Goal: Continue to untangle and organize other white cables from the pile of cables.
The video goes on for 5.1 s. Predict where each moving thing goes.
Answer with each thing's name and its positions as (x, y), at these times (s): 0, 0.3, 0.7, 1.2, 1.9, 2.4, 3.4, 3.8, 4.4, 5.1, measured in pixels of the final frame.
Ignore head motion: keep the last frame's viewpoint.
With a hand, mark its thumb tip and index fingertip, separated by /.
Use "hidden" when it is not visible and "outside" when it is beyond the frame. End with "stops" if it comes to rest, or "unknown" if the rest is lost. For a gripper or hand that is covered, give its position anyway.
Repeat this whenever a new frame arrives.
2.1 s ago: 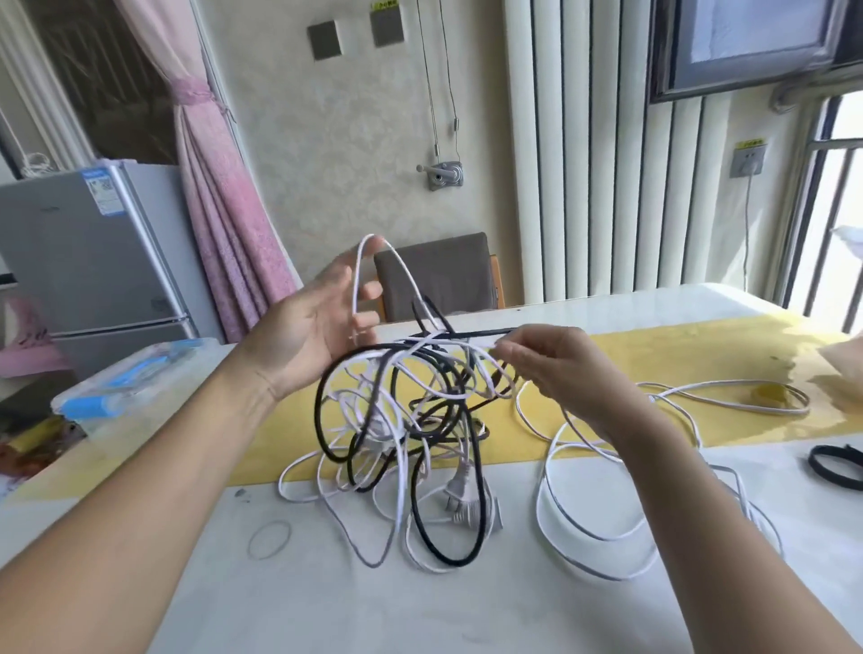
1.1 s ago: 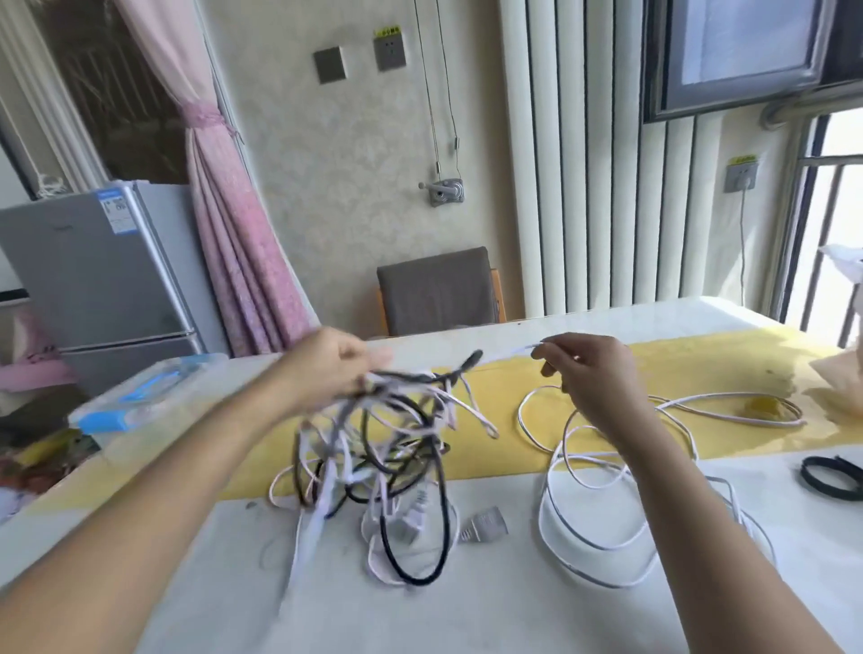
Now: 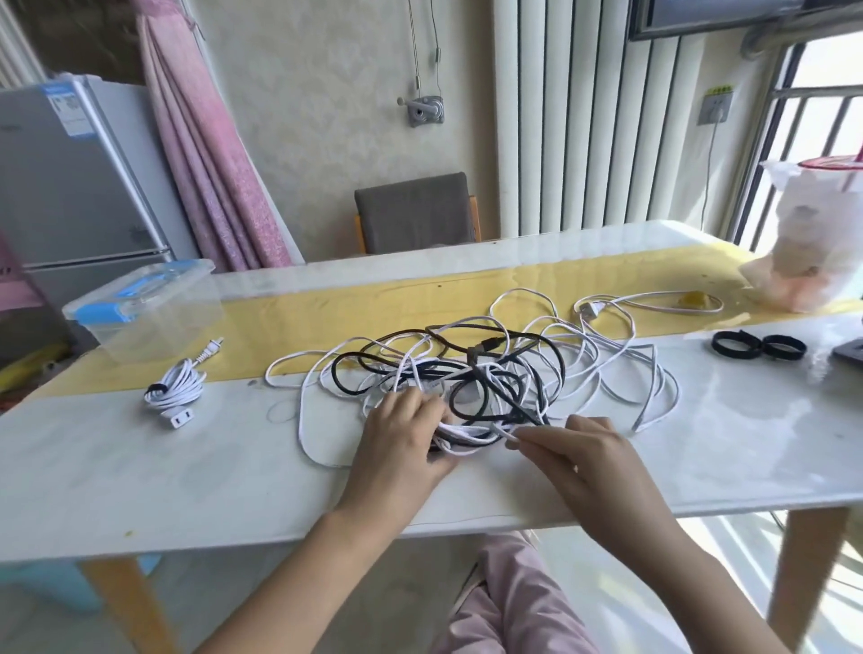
tangled bundle of black and white cables: (452, 380) (442, 333) (419, 338) (418, 294) (398, 265) (429, 294) (440, 305) (396, 255) (420, 317) (386, 263)
left hand: (458, 450)/(445, 424) (367, 345)/(385, 333) (357, 421)/(367, 386) (397, 275)/(396, 268) (316, 282)/(339, 242) (399, 320)/(406, 282) (462, 354)/(468, 347) (379, 269)/(377, 276) (392, 267)/(374, 268) (406, 299)/(397, 285)
right hand: (515, 445)/(499, 445) (492, 376)/(482, 388) (494, 338)/(482, 349) (443, 224)/(440, 229) (500, 187)/(487, 189) (524, 254)/(516, 259) (474, 265)/(469, 281) (487, 216)/(478, 232) (491, 284)/(451, 269) (413, 300)/(418, 307)

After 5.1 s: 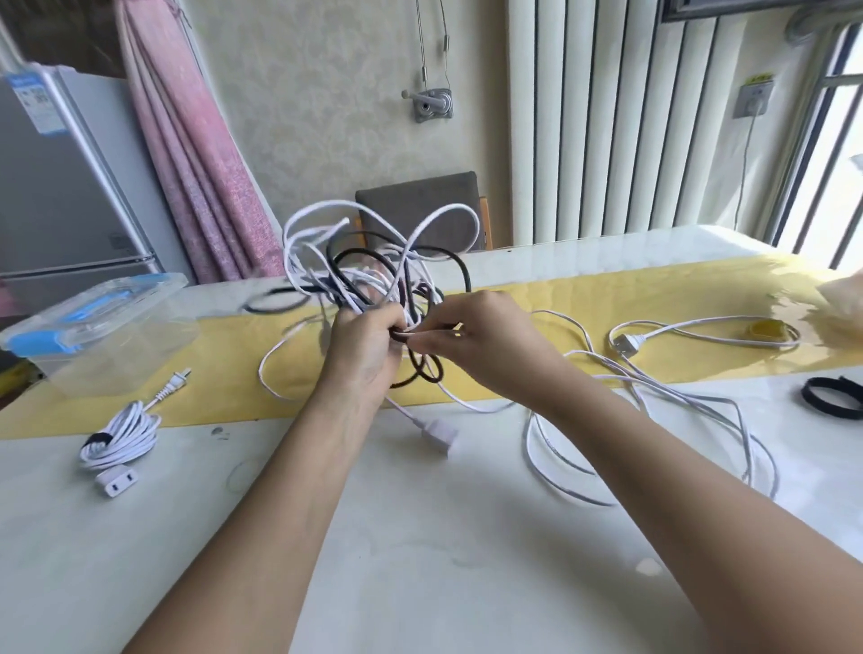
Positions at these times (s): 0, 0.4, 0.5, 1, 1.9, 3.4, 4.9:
tangled bundle of black and white cables: (378, 290) (382, 331) (381, 345) (360, 309) (408, 325) (297, 311) (396, 323)
left hand: (404, 333)/(391, 318) (418, 334)/(403, 364) (419, 350)/(420, 401) (401, 327)/(404, 311) (338, 331)/(326, 309) (275, 273)/(273, 292) (401, 338)/(417, 315)
right hand: (411, 339)/(418, 347) (438, 331)/(436, 352) (442, 327)/(438, 347) (457, 286)/(461, 304) (524, 250)/(513, 270) (489, 314)/(486, 332) (425, 332)/(411, 334)

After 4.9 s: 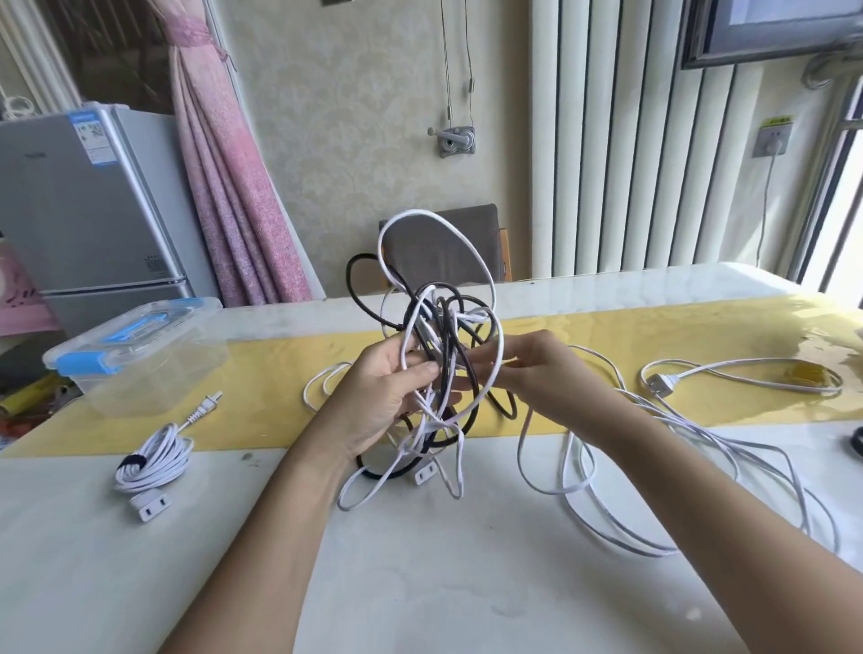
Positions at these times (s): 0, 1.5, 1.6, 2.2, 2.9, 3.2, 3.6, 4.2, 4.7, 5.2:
tangled bundle of black and white cables: (434, 357) (445, 387) (438, 394) (431, 395) (425, 394) (476, 395) (398, 386) (415, 413) (386, 405) (426, 410)
left hand: (438, 372)/(455, 350) (423, 303)/(408, 342) (412, 307)/(395, 348) (423, 327)/(406, 285) (399, 338)/(394, 281) (501, 407)/(504, 315) (330, 369)/(322, 319) (502, 400)/(470, 390) (402, 348)/(381, 342) (457, 374)/(456, 317)
right hand: (464, 367)/(451, 369) (479, 318)/(460, 345) (472, 321)/(453, 340) (455, 356)/(478, 361) (476, 369)/(474, 366) (450, 369)/(462, 374) (481, 400)/(464, 394) (480, 374)/(460, 362) (511, 366)/(458, 349) (449, 349)/(462, 358)

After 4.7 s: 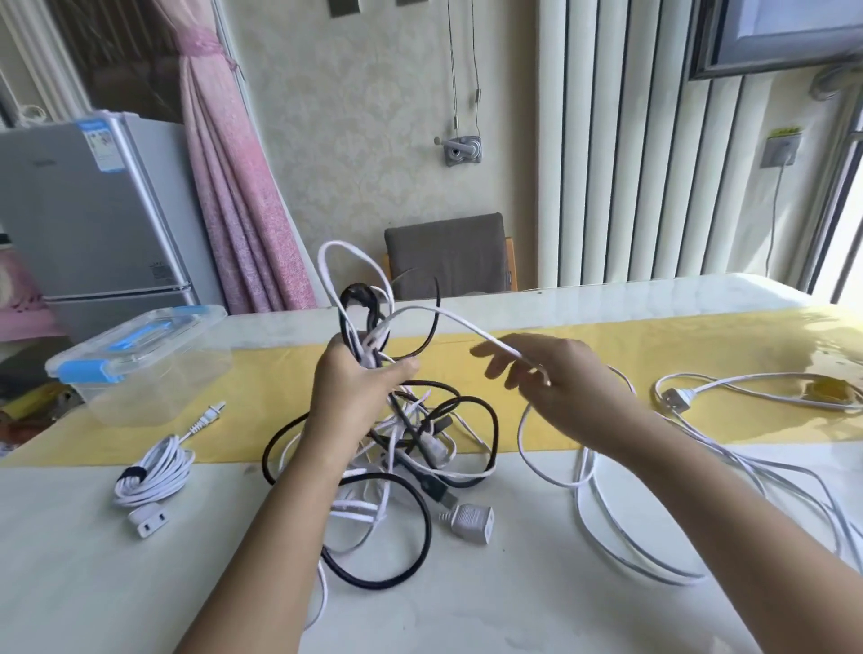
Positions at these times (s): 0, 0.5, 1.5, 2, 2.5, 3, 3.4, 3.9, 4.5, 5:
tangled bundle of black and white cables: (394, 418) (435, 424) (417, 426) (423, 432) (427, 423) (442, 438) (455, 435) (455, 431) (477, 475) (427, 402)
left hand: (411, 359)/(389, 352) (468, 387)/(467, 328) (382, 336)/(393, 355) (432, 327)/(437, 314) (416, 325)/(397, 320) (454, 366)/(449, 333) (465, 363)/(451, 286) (418, 338)/(416, 311) (493, 394)/(487, 464) (344, 303)/(384, 302)
right hand: (524, 379)/(469, 361) (461, 362)/(474, 371) (558, 349)/(600, 300) (547, 290)/(583, 283) (491, 377)/(502, 380) (488, 377)/(477, 366) (463, 379)/(476, 381) (483, 358)/(490, 392) (514, 396)/(567, 478) (534, 324)/(507, 364)

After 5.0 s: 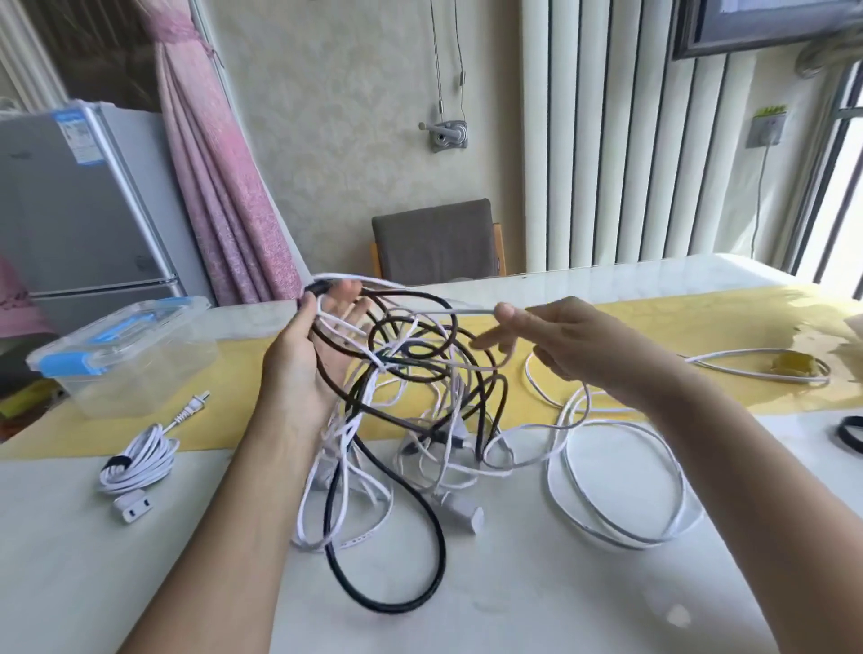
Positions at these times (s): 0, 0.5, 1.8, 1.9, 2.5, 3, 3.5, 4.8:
tangled bundle of black and white cables: (398, 384) (403, 380) (425, 430) (422, 421) (433, 411) (452, 435) (473, 392) (480, 419)
left hand: (317, 289)/(354, 287) (400, 301)/(415, 299) (405, 409)/(452, 377) (406, 364)/(425, 330) (412, 383)/(401, 351) (309, 333)/(292, 334) (484, 370)/(457, 388) (460, 382)/(476, 361)
right hand: (499, 304)/(475, 345) (471, 346)/(467, 336) (445, 411)/(463, 445) (452, 395)/(468, 433) (467, 363)/(461, 399) (498, 412)/(466, 444) (495, 356)/(455, 356) (502, 374)/(522, 395)

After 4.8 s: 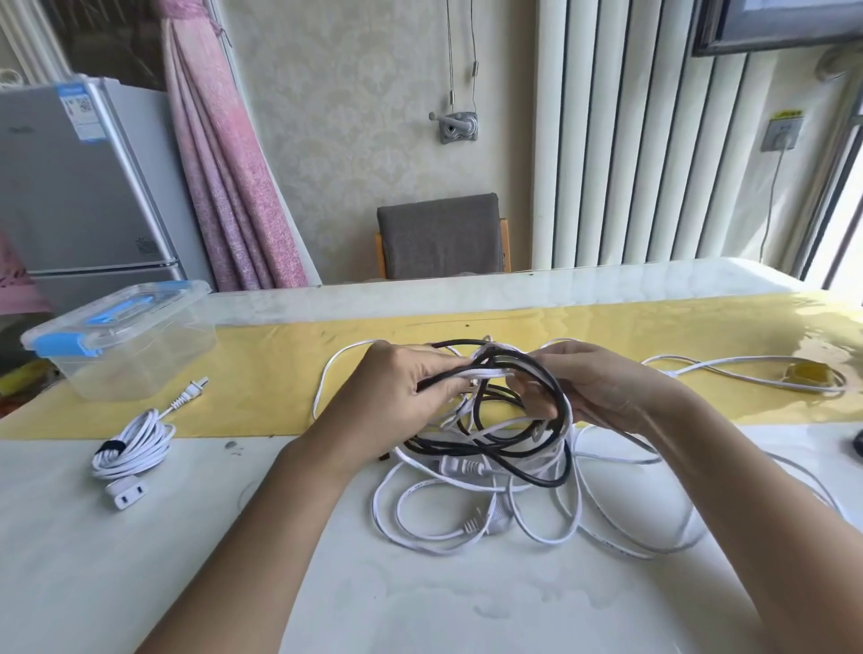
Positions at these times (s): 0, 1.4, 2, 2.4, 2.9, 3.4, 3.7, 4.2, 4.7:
tangled bundle of black and white cables: (488, 418) (487, 407) (485, 395) (491, 394) (454, 433) (472, 405) (443, 374) (436, 389) (449, 403)
left hand: (468, 379)/(485, 359) (462, 332)/(470, 347) (541, 384)/(500, 347) (461, 393)/(449, 368) (418, 373)/(441, 356) (477, 364)/(479, 363) (397, 302)/(393, 328) (425, 331)/(409, 321) (434, 334)/(432, 372)
right hand: (512, 373)/(533, 396) (462, 353)/(462, 355) (519, 354)/(521, 347) (553, 333)/(534, 287) (515, 445)/(474, 457) (506, 352)/(518, 323) (468, 315)/(475, 305) (458, 369)/(510, 365) (457, 364)/(493, 354)

